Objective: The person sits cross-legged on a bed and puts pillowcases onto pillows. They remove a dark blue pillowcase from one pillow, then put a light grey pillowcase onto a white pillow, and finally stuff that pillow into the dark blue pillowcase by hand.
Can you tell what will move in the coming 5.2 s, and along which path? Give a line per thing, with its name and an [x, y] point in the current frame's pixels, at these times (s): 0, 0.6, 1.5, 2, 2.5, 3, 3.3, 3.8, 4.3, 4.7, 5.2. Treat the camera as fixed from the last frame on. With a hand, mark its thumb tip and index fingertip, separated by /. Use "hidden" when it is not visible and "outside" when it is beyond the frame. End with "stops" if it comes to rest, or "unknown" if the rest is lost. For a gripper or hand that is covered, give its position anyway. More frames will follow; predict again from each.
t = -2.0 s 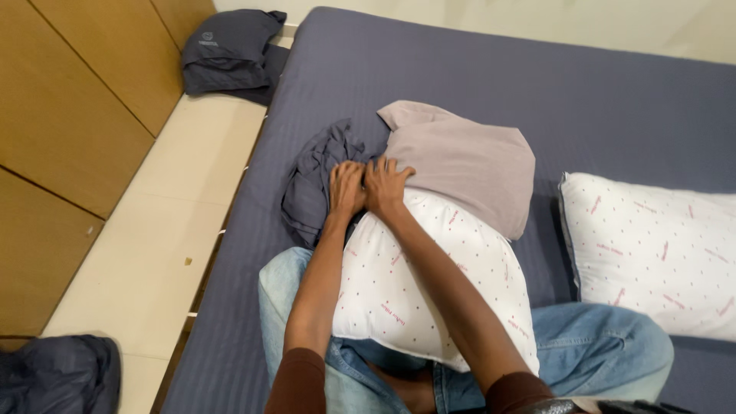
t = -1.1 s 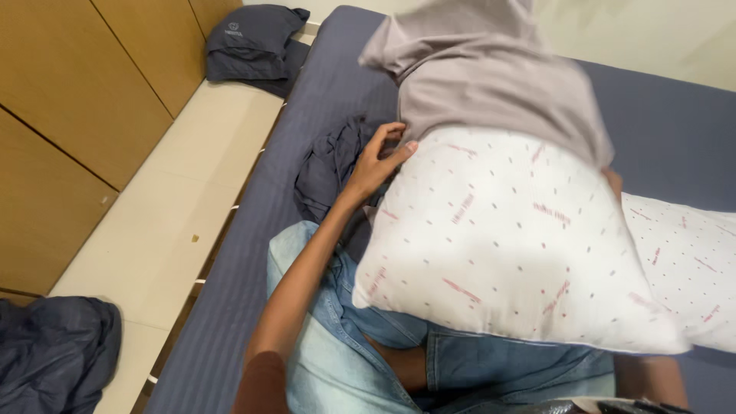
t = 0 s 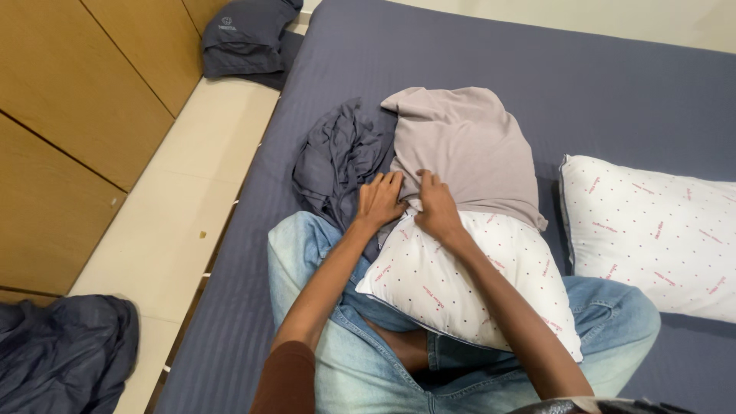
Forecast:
white patterned pillow: [466, 265] [442, 252] [415, 242] [424, 217] [422, 210] [408, 193] [415, 191] [406, 210] [424, 202] [407, 202] [432, 195]
light grey pillowcase: [466, 152] [451, 143] [441, 150] [464, 140] [460, 130] [453, 120] [450, 119] [449, 131] [458, 125] [449, 126] [458, 123]
left hand: [405, 204]/[399, 181] [383, 210]/[379, 193] [484, 231]/[496, 224] [510, 198]/[516, 194] [503, 187]/[506, 187] [489, 190]/[501, 180] [477, 178]/[485, 174] [505, 204]/[510, 194] [518, 188]/[518, 185] [499, 204]/[494, 203] [403, 151]/[410, 138]
right hand: [423, 210]/[419, 171] [410, 179]/[401, 167] [498, 238]/[507, 228] [512, 244]/[520, 225] [499, 229]/[513, 205] [497, 171]/[499, 159] [511, 206]/[514, 178] [495, 184]/[500, 174] [512, 197]/[522, 185] [492, 193]/[501, 193] [503, 204]/[509, 196]

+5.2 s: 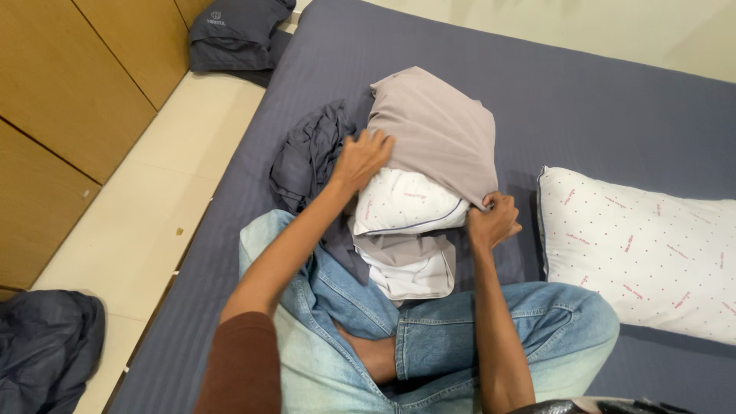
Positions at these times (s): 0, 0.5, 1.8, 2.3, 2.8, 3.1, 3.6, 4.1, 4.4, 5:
white patterned pillow: [408, 199] [429, 209] [431, 171] [444, 182] [420, 213] [399, 205] [405, 212] [412, 214] [411, 213] [384, 202]
light grey pillowcase: [435, 130] [438, 136] [435, 107] [423, 117] [419, 135] [418, 130] [417, 129] [418, 134] [420, 134] [423, 128]
left hand: [380, 155]/[387, 142] [370, 183]/[377, 162] [381, 177]/[364, 155] [359, 171]/[356, 160] [353, 186]/[357, 162] [441, 214]/[457, 197] [451, 209]/[453, 208] [467, 236]/[456, 233] [462, 228]/[457, 228] [458, 203]/[449, 204]
right hand: [478, 211]/[483, 203] [381, 219]/[359, 197] [450, 197]/[476, 175] [389, 160]/[384, 127] [469, 219]/[488, 200] [473, 219]/[477, 216] [464, 234]/[477, 227] [473, 230]/[468, 209] [476, 232]/[474, 218] [513, 204]/[513, 204]

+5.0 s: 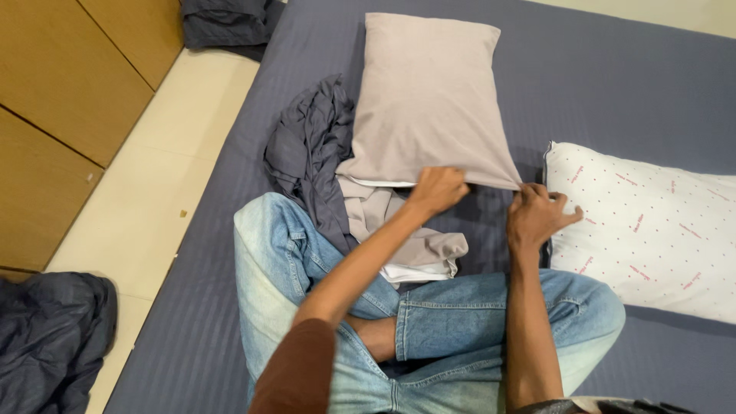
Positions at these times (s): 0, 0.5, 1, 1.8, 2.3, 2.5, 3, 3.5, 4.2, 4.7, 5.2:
light grey pillowcase: [429, 103] [428, 120] [427, 160] [426, 150] [423, 158] [428, 142] [435, 238] [403, 302] [408, 298] [396, 289] [414, 281]
dark blue pillowcase with logo: [307, 140] [307, 140] [307, 140] [307, 140] [307, 140] [307, 140] [307, 140] [307, 140] [307, 140] [334, 124] [467, 27]
left hand: [464, 185]/[454, 186] [332, 191]/[320, 192] [421, 106]/[419, 105] [418, 69]/[415, 52] [418, 75]/[414, 57] [409, 86]/[404, 67] [373, 193]/[357, 183] [409, 163]/[404, 162] [394, 177]/[387, 174] [385, 45]/[372, 49] outside
right hand: [523, 186]/[523, 187] [517, 226]/[522, 221] [445, 98]/[443, 79] [422, 66]/[433, 54] [419, 72]/[430, 57] [453, 95]/[470, 84] [516, 218]/[537, 234] [448, 164]/[453, 158] [402, 196]/[407, 197] [402, 186]/[405, 183] [413, 168]/[462, 137]

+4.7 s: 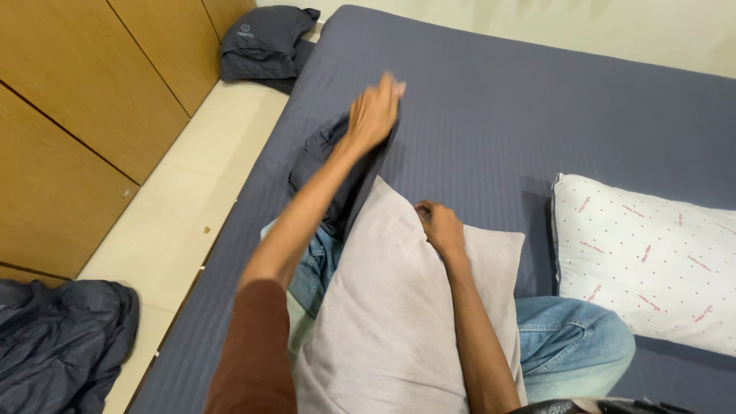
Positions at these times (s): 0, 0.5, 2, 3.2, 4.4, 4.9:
light grey pillowcase: [408, 316] [427, 308] stops
dark blue pillowcase with logo: [351, 155] [477, 71] [422, 149] [525, 120] [559, 136] [542, 126]
left hand: [401, 86]/[389, 89] outside [445, 187]/[440, 165] outside [582, 65]/[548, 35] [427, 87]/[423, 70]
right hand: [415, 214]/[418, 211] [426, 197]/[472, 169] [467, 177]/[475, 182] [663, 113]/[655, 115] [647, 34]/[642, 23] [713, 52]/[731, 40]

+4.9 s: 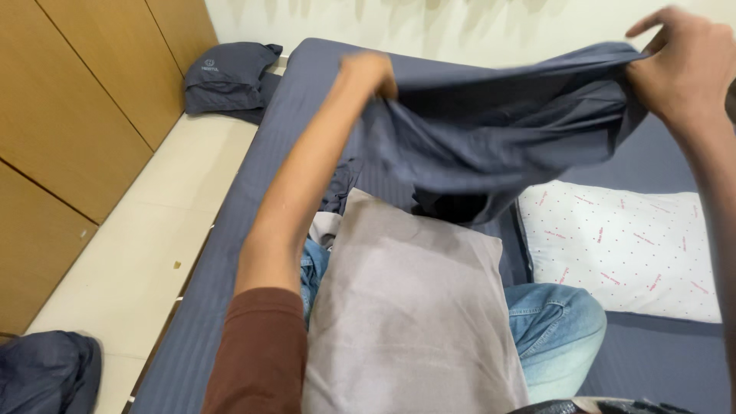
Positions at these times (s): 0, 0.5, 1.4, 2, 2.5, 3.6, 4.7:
light grey pillowcase: [408, 316] [408, 316] [418, 323] [409, 295] [405, 300] [399, 311] [396, 308]
dark blue pillowcase with logo: [495, 129] [501, 35] [446, 159] [445, 143] [447, 160] [446, 176] [435, 158]
right hand: [625, 55]/[638, 44] [603, 62]/[637, 0] [497, 262]/[503, 271] [481, 212]/[498, 203] [488, 239]/[498, 229] [336, 231]/[348, 196] [425, 177]/[422, 160]

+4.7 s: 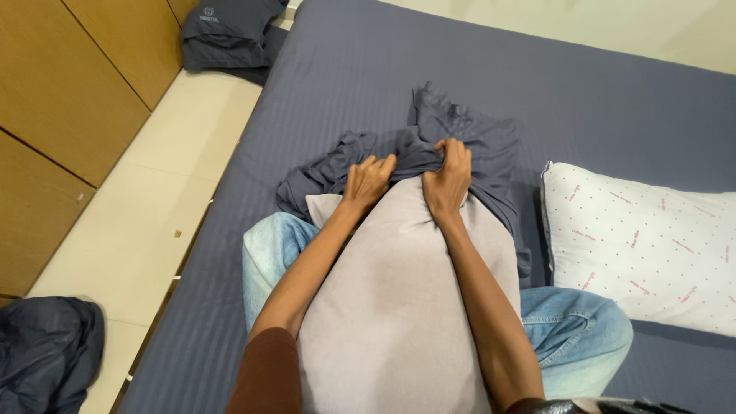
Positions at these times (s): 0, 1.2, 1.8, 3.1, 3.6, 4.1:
light grey pillowcase: [403, 305] [403, 305] [400, 252] [406, 307] [398, 301] [398, 301]
dark blue pillowcase with logo: [454, 147] [418, 158] [411, 130] [405, 178] [418, 172] [406, 171]
left hand: [389, 172]/[391, 164] [469, 230]/[477, 215] [485, 152]/[486, 152] [359, 234]/[367, 231] [372, 162]/[364, 152] [352, 188]/[336, 170]
right hand: [441, 169]/[440, 150] [487, 231]/[489, 216] [487, 209]/[498, 185] [458, 171]/[470, 149] [467, 193]/[468, 196] [459, 192]/[462, 194]

